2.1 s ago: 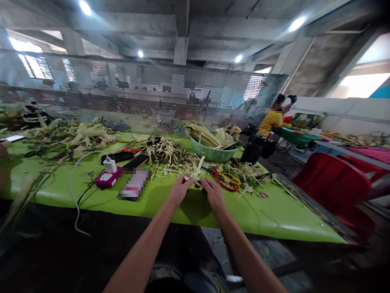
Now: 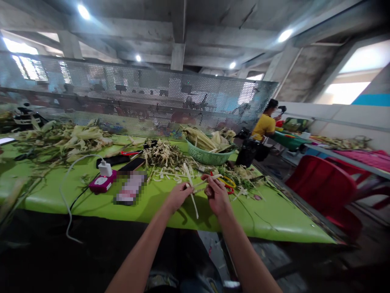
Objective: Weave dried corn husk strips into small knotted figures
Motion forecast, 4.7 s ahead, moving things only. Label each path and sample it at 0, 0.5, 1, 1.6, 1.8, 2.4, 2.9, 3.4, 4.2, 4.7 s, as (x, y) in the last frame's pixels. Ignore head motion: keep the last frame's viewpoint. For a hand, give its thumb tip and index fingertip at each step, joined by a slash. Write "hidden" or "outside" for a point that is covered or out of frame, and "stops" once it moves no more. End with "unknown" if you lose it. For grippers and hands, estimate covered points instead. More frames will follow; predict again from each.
left hand: (194, 187)/(192, 193) (197, 190)/(197, 193) (195, 191)/(197, 191) (196, 192)/(197, 192) (196, 190)/(195, 191) (190, 190)/(192, 186) (190, 185)/(190, 183) stops
right hand: (209, 178)/(204, 176) (197, 186)/(195, 185) (194, 188)/(193, 187) (191, 189)/(193, 189) (194, 183)/(195, 186) (195, 182)/(196, 186) (197, 180)/(193, 179) (194, 183)/(194, 183) (194, 186)/(193, 188) (193, 187)/(193, 180)

